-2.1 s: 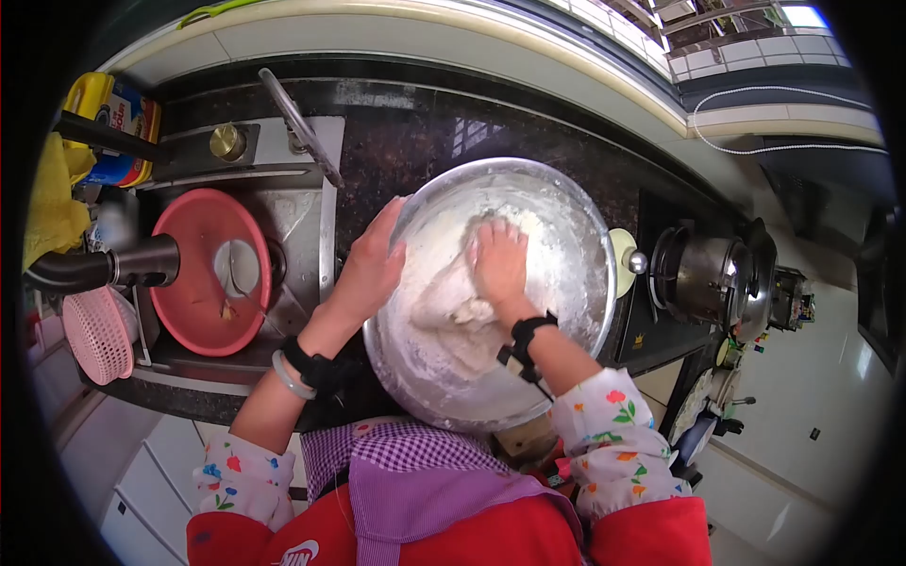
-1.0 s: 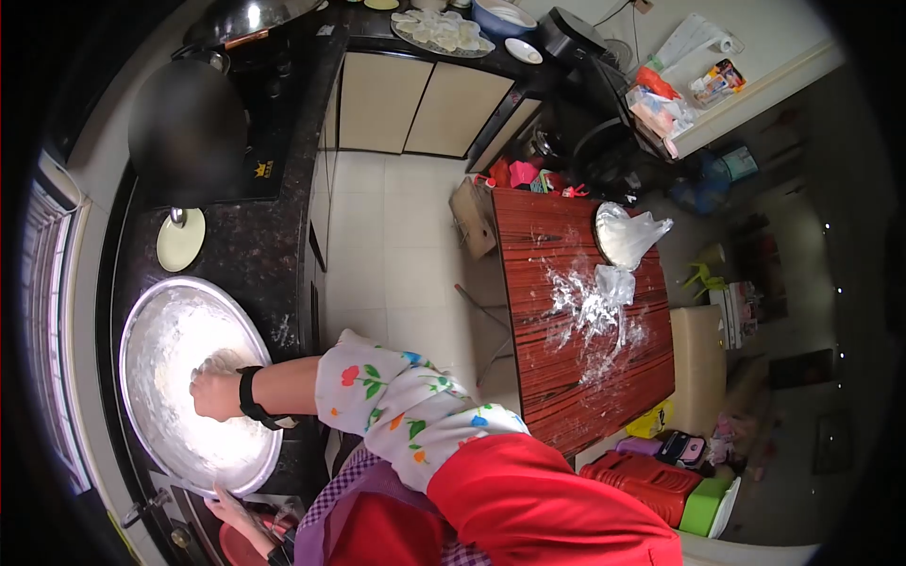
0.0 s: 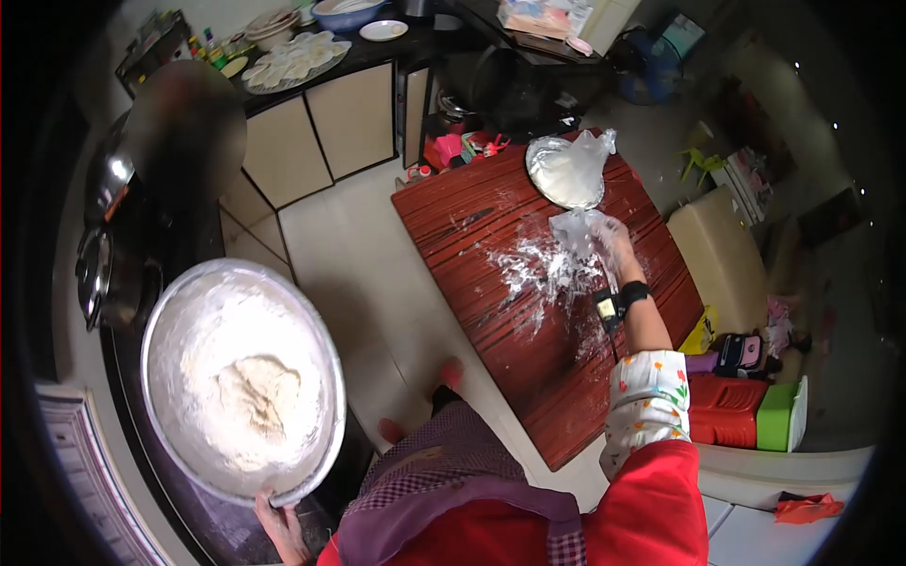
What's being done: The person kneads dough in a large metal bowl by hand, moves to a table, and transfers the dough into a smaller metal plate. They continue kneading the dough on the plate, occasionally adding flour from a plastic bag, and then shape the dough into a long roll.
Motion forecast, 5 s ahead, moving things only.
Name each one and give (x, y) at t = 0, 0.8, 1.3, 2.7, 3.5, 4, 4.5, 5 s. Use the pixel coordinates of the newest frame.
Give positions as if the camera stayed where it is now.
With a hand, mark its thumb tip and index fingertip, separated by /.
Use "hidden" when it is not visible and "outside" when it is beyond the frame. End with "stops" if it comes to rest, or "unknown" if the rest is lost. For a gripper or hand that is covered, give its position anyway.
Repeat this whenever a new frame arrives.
large metal bowl: (243, 382) (462, 236) (467, 231) (485, 209) stops
lump of dough: (260, 396) (460, 251) (462, 243) (485, 225) stops
small metal plate: (563, 174) (563, 174) (563, 174) (626, 191) (615, 259) (627, 262) (635, 255) (649, 264)
filled white plastic bag: (575, 168) (601, 158) (635, 201) hidden (635, 209) stops
left hand: (270, 494)/(267, 489) (426, 276)/(430, 272) (423, 261)/(426, 262) (499, 216)/(496, 221) (567, 262)/(568, 241) (567, 267)/(581, 241) (573, 258)/(590, 234) (583, 262)/(603, 241)
right hand: (588, 218)/(589, 218) (643, 139)/(638, 139) (661, 178)/(657, 181) (647, 227)/(641, 238) (613, 292)/(618, 273) (614, 270)/(618, 259) (628, 260)/(637, 247) (583, 271)/(591, 262)

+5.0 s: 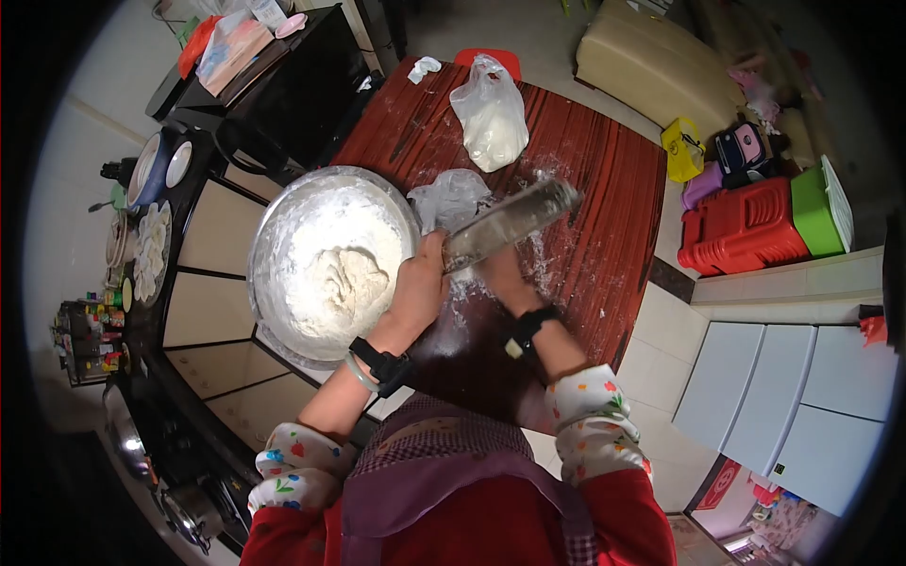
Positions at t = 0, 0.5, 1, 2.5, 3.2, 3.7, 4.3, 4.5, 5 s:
lump of dough: (345, 284) (345, 284) (345, 284) (420, 263) (536, 317) (543, 310) (547, 312) (545, 311) (559, 287)
small metal plate: (507, 225) (497, 248) (499, 295) (448, 326) (536, 320) (559, 309) (554, 324) (553, 334) (583, 305)
left hand: (436, 271)/(439, 231) (449, 279)/(445, 260) (479, 319)/(485, 306) (441, 330)/(444, 321) (493, 336)/(476, 333) (501, 341)/(485, 338) (508, 344)/(493, 341) (512, 345)/(497, 343) (527, 332)/(508, 334)
right hand: (469, 247)/(473, 229) (569, 232)/(575, 224) (551, 247)/(554, 224) (435, 269)/(419, 232) (513, 291)/(506, 269) (509, 313)/(501, 290) (510, 310)/(508, 300) (499, 309)/(496, 300) (551, 315)/(548, 302)

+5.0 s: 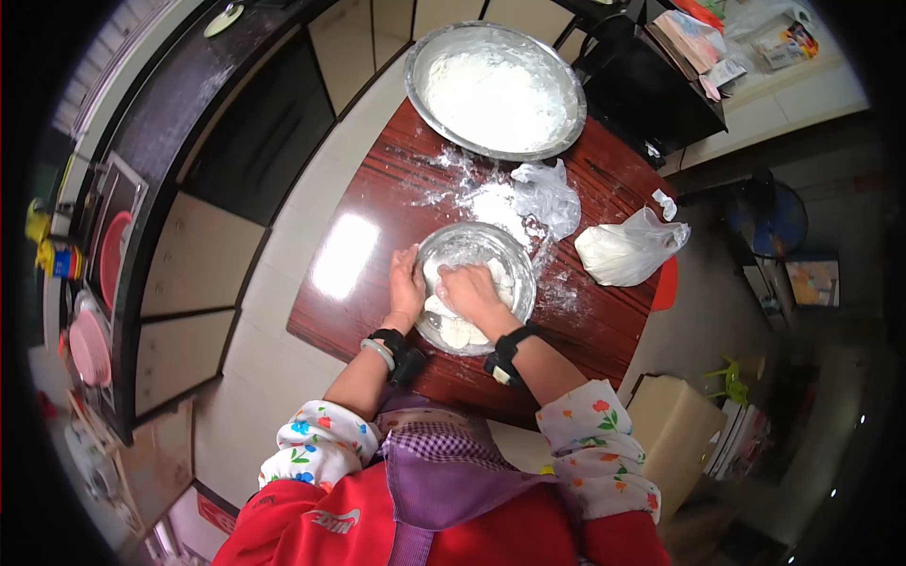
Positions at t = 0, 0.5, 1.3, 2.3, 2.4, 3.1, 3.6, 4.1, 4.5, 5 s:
lump of dough: (466, 300) (471, 302) (487, 311) (505, 297) (489, 298) (486, 294) (486, 294) (486, 294) (493, 305) (489, 309)
small metal plate: (471, 287) (478, 281) (473, 280) (466, 284) (460, 273) (475, 307) (470, 303) (477, 308) (484, 309) (469, 282)
left hand: (417, 269)/(418, 247) (416, 270)/(411, 252) (413, 272)/(406, 256) (410, 290)/(402, 277) (411, 290)/(404, 277) (435, 316)/(419, 312) (430, 306)/(423, 308) stops
right hand: (437, 290)/(449, 290) (443, 284)/(449, 275) (465, 321)/(473, 315) (474, 317)/(481, 312) (462, 308)/(469, 305) (467, 218)/(470, 217) (484, 214)/(489, 202) (478, 250)/(479, 234) (478, 292)/(477, 271) (470, 271)/(473, 262)

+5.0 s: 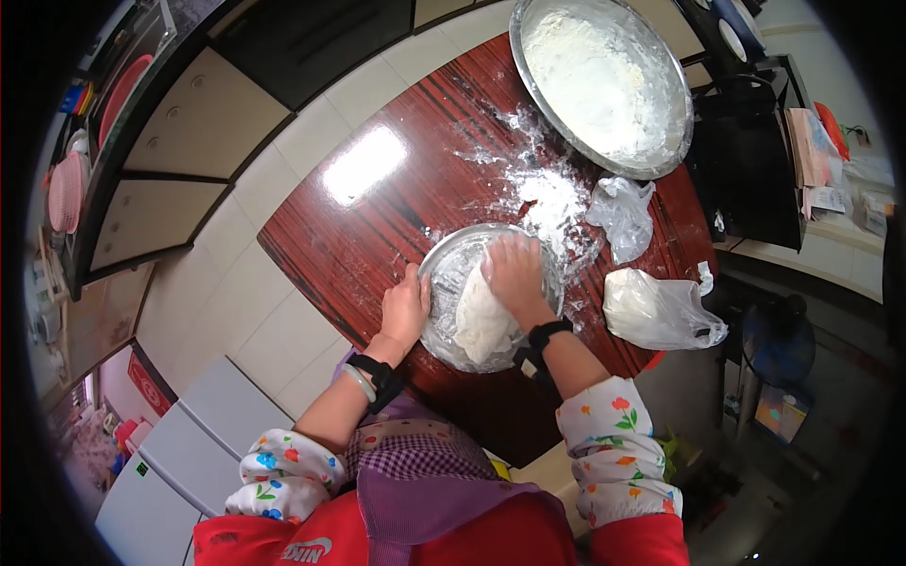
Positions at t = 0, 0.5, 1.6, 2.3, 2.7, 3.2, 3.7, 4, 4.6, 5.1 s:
lump of dough: (488, 308) (491, 340) (490, 319) (481, 311) (499, 334) (491, 311) (498, 334) (493, 315) (476, 336) (493, 307)
small metal plate: (490, 297) (489, 299) (490, 315) (491, 304) (490, 308) (491, 306) (486, 325) (487, 325) (488, 323) (488, 304)
left hand: (428, 276)/(418, 276) (427, 275)/(417, 274) (449, 263)/(438, 253) (453, 251)/(445, 250) (458, 252)/(444, 251) (457, 252)/(445, 251) (423, 317)/(415, 317) (436, 300)/(418, 290) (450, 273)/(434, 273) (424, 300)/(414, 303)
right hand: (487, 258)/(496, 250) (480, 328)/(491, 321) (470, 264)/(484, 262) (461, 255)/(467, 251) (477, 336)/(489, 331) (474, 259)/(482, 252) (549, 297)/(547, 286) (524, 288)/(532, 276) (465, 328)/(475, 328) (542, 305)/(555, 289)

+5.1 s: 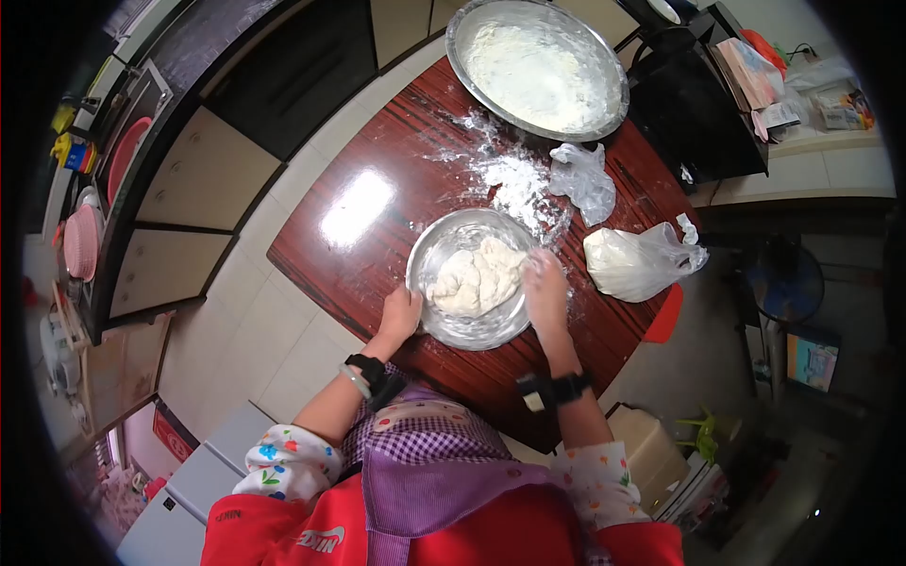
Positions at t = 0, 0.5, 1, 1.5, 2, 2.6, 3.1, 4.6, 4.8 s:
lump of dough: (477, 277) (463, 278) (467, 289) (481, 282) (458, 304) (466, 288) (466, 279) (483, 315) (476, 301)
left hand: (418, 288)/(410, 294) (416, 266)/(407, 270) (416, 268)/(408, 273) (418, 278)/(410, 285) (419, 292)/(417, 297) (417, 297)/(419, 299) (420, 294)/(419, 294) (418, 294)/(422, 300) (426, 291)/(426, 298)
right hand: (520, 267)/(530, 252) (477, 265)/(489, 243) (473, 274)/(480, 270) (515, 230)/(527, 233) (432, 318)/(443, 315) (458, 265)/(459, 246) (455, 237)/(457, 234) (466, 315)/(479, 308) (459, 283)/(467, 274)

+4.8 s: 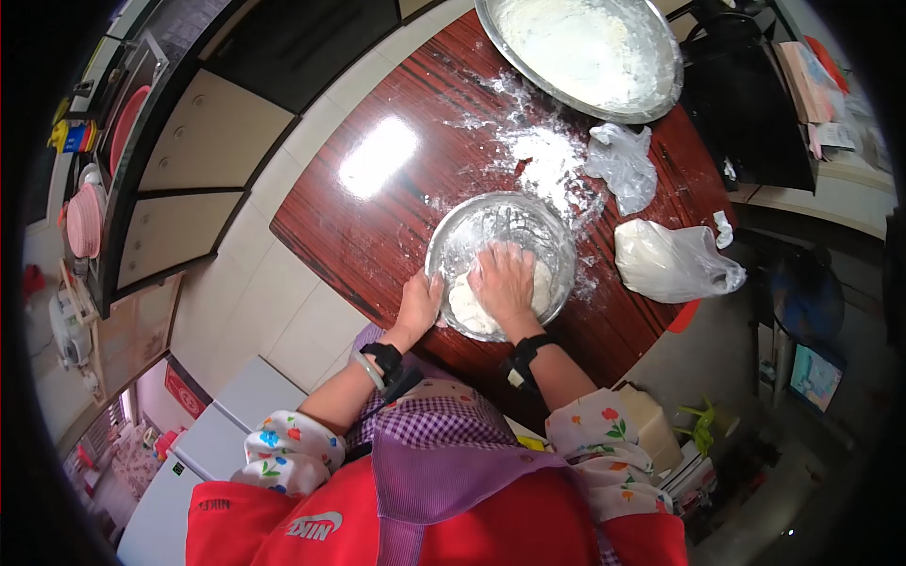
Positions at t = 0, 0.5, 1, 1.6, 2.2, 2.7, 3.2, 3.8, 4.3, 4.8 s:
lump of dough: (493, 296) (500, 277) (500, 277) (500, 277) (511, 272) (488, 289) (495, 269) (497, 303) (489, 269) (495, 264)
left hand: (440, 272)/(440, 279) (442, 277)/(447, 271) (480, 245)/(475, 229) (564, 277)/(569, 277) (509, 288)/(509, 263) (445, 233)/(434, 201) (451, 231)/(450, 204) (439, 239)/(429, 210) stops
right hand: (476, 268)/(486, 259) (499, 208)/(500, 195) (597, 219)/(546, 199) (545, 238)/(570, 205) (546, 235)/(555, 223) (485, 284)/(509, 266) (497, 229)/(513, 220) (480, 311)/(490, 309) (483, 255)/(492, 242) (476, 253)/(487, 245)

